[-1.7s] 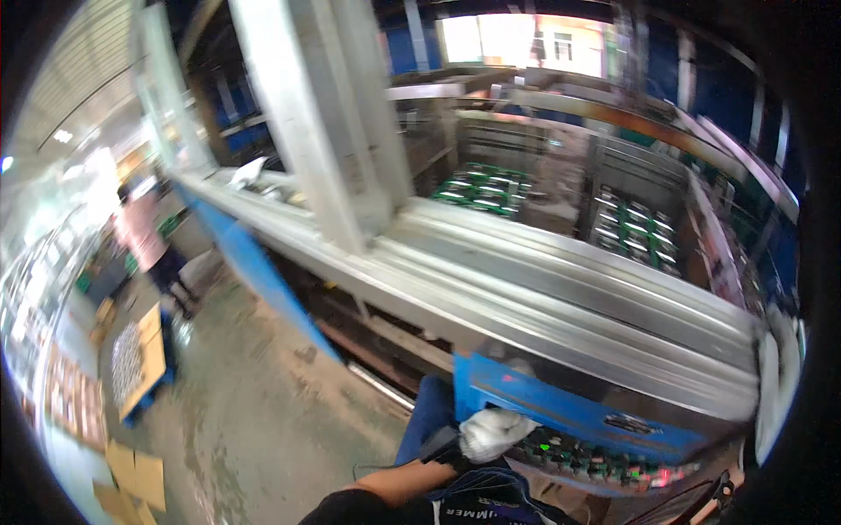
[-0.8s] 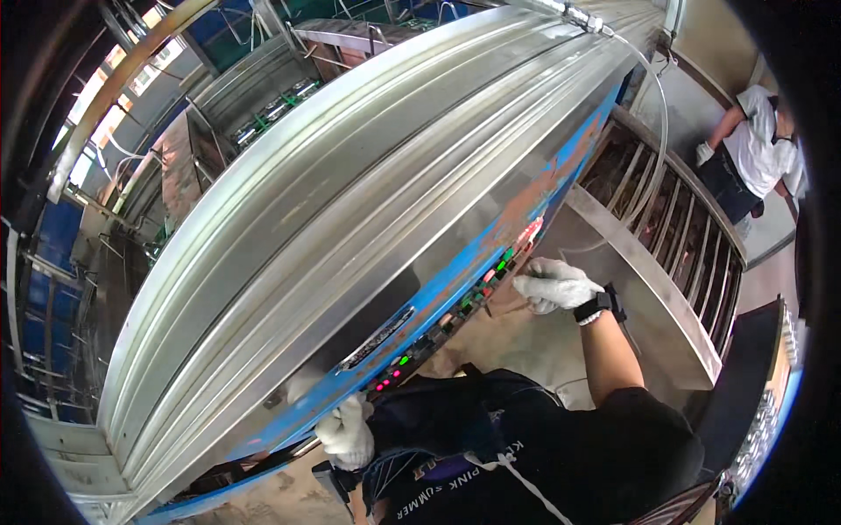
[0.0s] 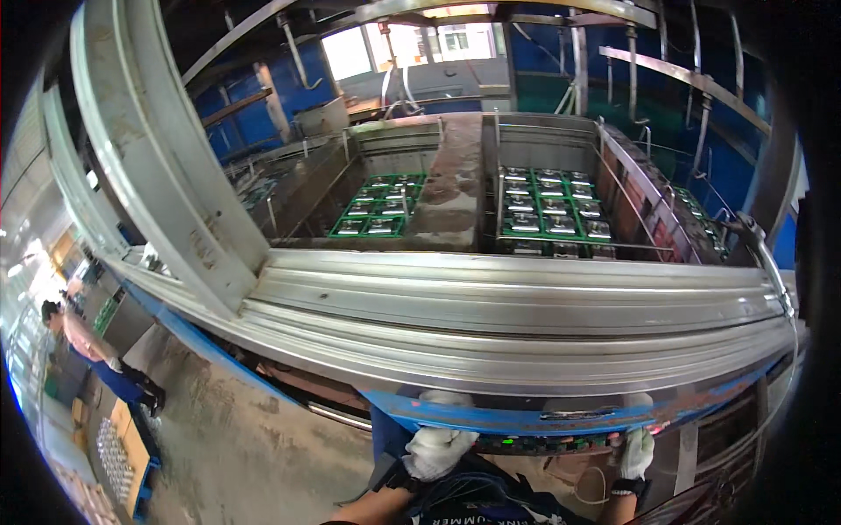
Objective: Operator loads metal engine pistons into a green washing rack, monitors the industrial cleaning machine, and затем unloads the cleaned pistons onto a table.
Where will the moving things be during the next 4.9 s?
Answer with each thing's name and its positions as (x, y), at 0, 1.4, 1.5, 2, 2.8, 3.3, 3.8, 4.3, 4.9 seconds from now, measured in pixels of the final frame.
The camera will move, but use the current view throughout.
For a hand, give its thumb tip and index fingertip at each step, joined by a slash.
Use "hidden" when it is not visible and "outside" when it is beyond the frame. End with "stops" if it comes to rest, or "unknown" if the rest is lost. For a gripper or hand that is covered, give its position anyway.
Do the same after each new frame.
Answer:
left hand: (476, 433)/(473, 430) (483, 429)/(484, 423) (485, 429)/(485, 420) (486, 432)/(487, 422) (490, 431)/(490, 424) (482, 432)/(479, 426) (479, 432)/(479, 425) (492, 460)/(487, 460) (527, 493)/(545, 469)
right hand: (642, 433)/(635, 438) (632, 435)/(637, 426) (632, 435)/(637, 426) (634, 433)/(633, 428) (637, 428)/(641, 422) (638, 424)/(629, 430) (632, 427)/(625, 432) (633, 427)/(623, 431) (629, 424)/(615, 432)

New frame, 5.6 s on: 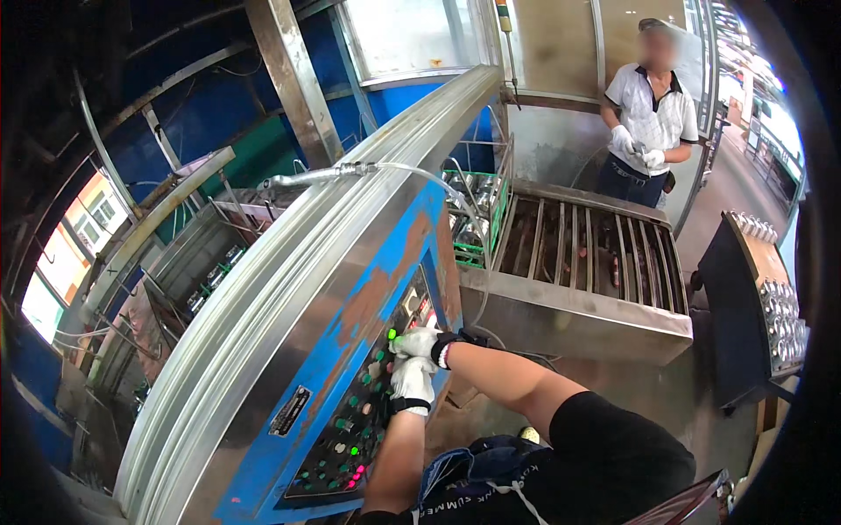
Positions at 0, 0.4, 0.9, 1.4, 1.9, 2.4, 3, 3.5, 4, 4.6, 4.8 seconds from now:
metal air blow gun with hose: (310, 176) (310, 176) (296, 145) (564, 360) (593, 459) (599, 431) (603, 434) (597, 452) (597, 435) (596, 454) (597, 462)
left hand: (420, 374)/(420, 363) (381, 336)/(392, 334) (377, 342)/(379, 340) (380, 338)/(396, 333) (369, 338)/(383, 327) (368, 334)/(381, 320) (373, 334)/(384, 320) (364, 339)/(375, 329) (361, 340)/(371, 332) stops
right hand: (384, 353)/(395, 361) (336, 244)/(339, 216) (315, 164)/(324, 158) (559, 364)/(553, 365) (579, 461)/(577, 465) (590, 440)/(594, 431) (592, 441)/(595, 437) (586, 455)/(587, 450) (584, 446)/(585, 442) (585, 457)/(585, 460) (585, 458)/(584, 461)

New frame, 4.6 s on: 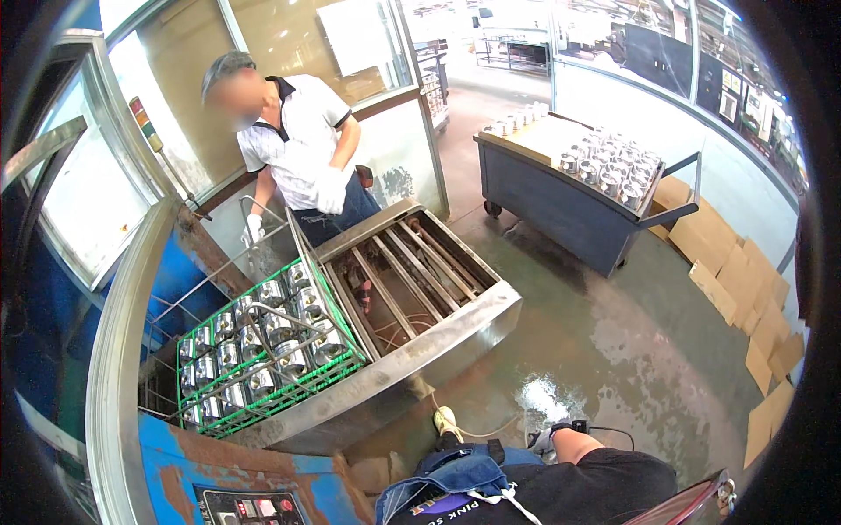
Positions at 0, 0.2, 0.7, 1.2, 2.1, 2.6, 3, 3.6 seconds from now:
metal air blow gun with hose: (535, 438) (543, 442) (532, 439) (384, 379) (317, 315) (384, 359) (227, 383) (193, 373)
right hand: (526, 451)/(530, 450) (528, 452)/(530, 452) (527, 455)/(530, 457) (380, 388)/(381, 378) (308, 325)/(314, 318) (375, 378)/(378, 366) (223, 397)/(231, 381) (193, 386)/(203, 382)

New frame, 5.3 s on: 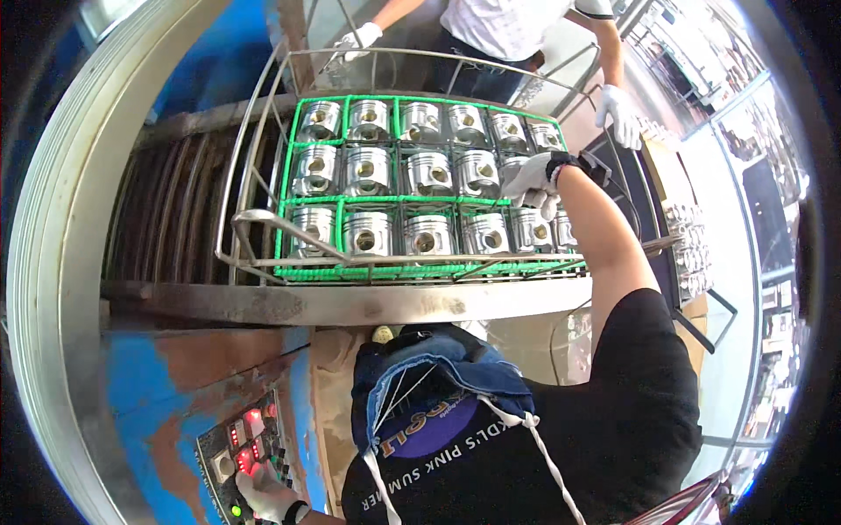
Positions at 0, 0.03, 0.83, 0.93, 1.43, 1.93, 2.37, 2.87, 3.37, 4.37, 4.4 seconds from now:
metal air blow gun with hose: (514, 171) (518, 168) (586, 163) (585, 145) (537, 139) (473, 111) (399, 117) (370, 118) (424, 125) (591, 258) (603, 257)
left hand: (242, 475)/(245, 464) (241, 474)/(244, 464) (209, 467)/(212, 454) (207, 460)/(209, 448) (202, 255)/(199, 252) (234, 188)/(226, 217) (239, 189)/(230, 215) (247, 186)/(237, 216) (242, 184)/(232, 210) (237, 198)/(237, 200) (238, 198)/(237, 200)
right hand: (512, 194)/(518, 197) (516, 192)/(523, 194) (571, 171)/(585, 173) (569, 146)/(578, 156) (525, 146)/(531, 146) (463, 130)/(479, 137) (383, 132)/(400, 143) (362, 122)/(366, 133) (413, 138)/(423, 149) (579, 265)/(575, 280) (584, 264)/(581, 281)

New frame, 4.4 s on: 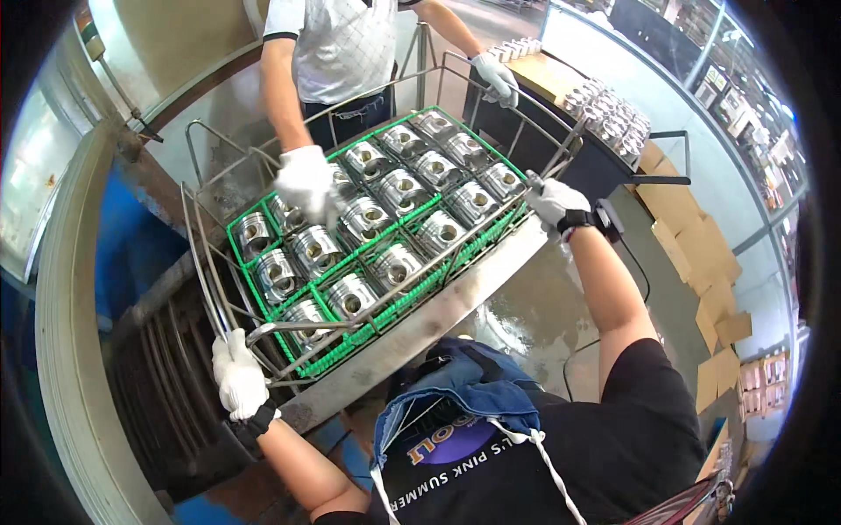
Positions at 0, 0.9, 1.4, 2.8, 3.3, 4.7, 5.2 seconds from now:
metal air blow gun with hose: (535, 182) (475, 210) (485, 219) stops
silver engine piston: (397, 266) (397, 266) (397, 266) (428, 246) (444, 241) stops
silver engine piston: (443, 232) (443, 232) (443, 232) (443, 232) (458, 229) (471, 199) (471, 199)
silver engine piston: (351, 298) (351, 298) (351, 298) hidden (389, 286) (402, 238) (402, 238)
silver engine piston: (307, 324) (307, 324) (307, 324) (307, 324) (307, 324) (307, 324) (296, 350)
left hand: (234, 334)/(233, 337) (397, 306)/(392, 303) (410, 252)/(386, 253) (458, 247)/(443, 239) (410, 278)/(383, 265) (321, 290)/(299, 287) (284, 338)/(268, 337)
right hand: (524, 200)/(533, 213) (467, 229)/(464, 210) (523, 222)/(523, 207) (494, 195)/(500, 189) (467, 204)/(462, 184) (525, 204)/(519, 198) (482, 199)/(482, 192)

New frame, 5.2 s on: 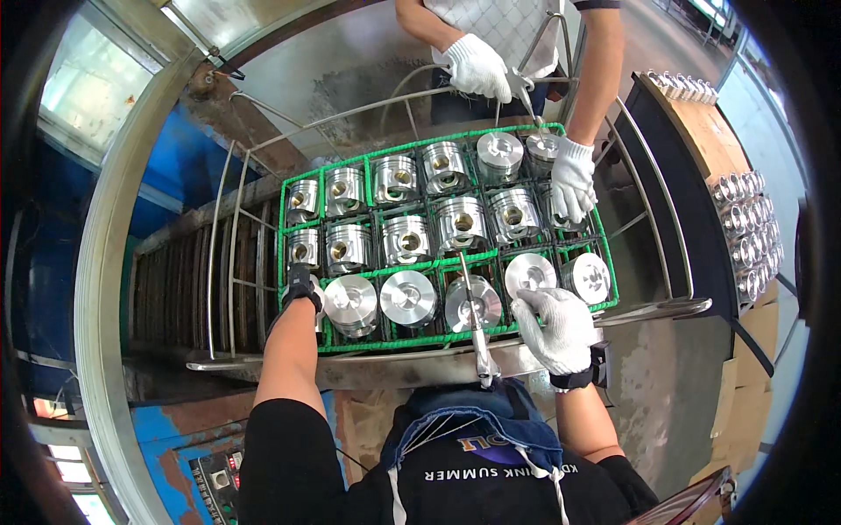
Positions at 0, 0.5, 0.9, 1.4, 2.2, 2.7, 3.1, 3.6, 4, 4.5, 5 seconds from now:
metal air blow gun with hose: (481, 353) (481, 353) (481, 353) (481, 353) (481, 353) (481, 353) (481, 353) (481, 353) (481, 353) (489, 353) (556, 208)
left hand: (311, 294)/(300, 286) (320, 279)/(308, 290) (358, 228)/(349, 226) (417, 244)/(409, 231) (369, 252)/(353, 242) (469, 217)/(460, 206) (481, 239)/(474, 231) (325, 242)/(317, 230) (317, 266)/(307, 250) (424, 241)/(404, 241) (396, 348)/(380, 344)
right hand: (520, 308)/(526, 298) (522, 308)/(527, 300) (524, 303)/(529, 299) (529, 302)/(534, 299) (526, 301)/(533, 298) (522, 301)/(529, 297) (530, 300)/(536, 298) (528, 301)/(532, 299) (524, 303)/(529, 300) (490, 378)/(503, 305) (556, 229)/(565, 225)

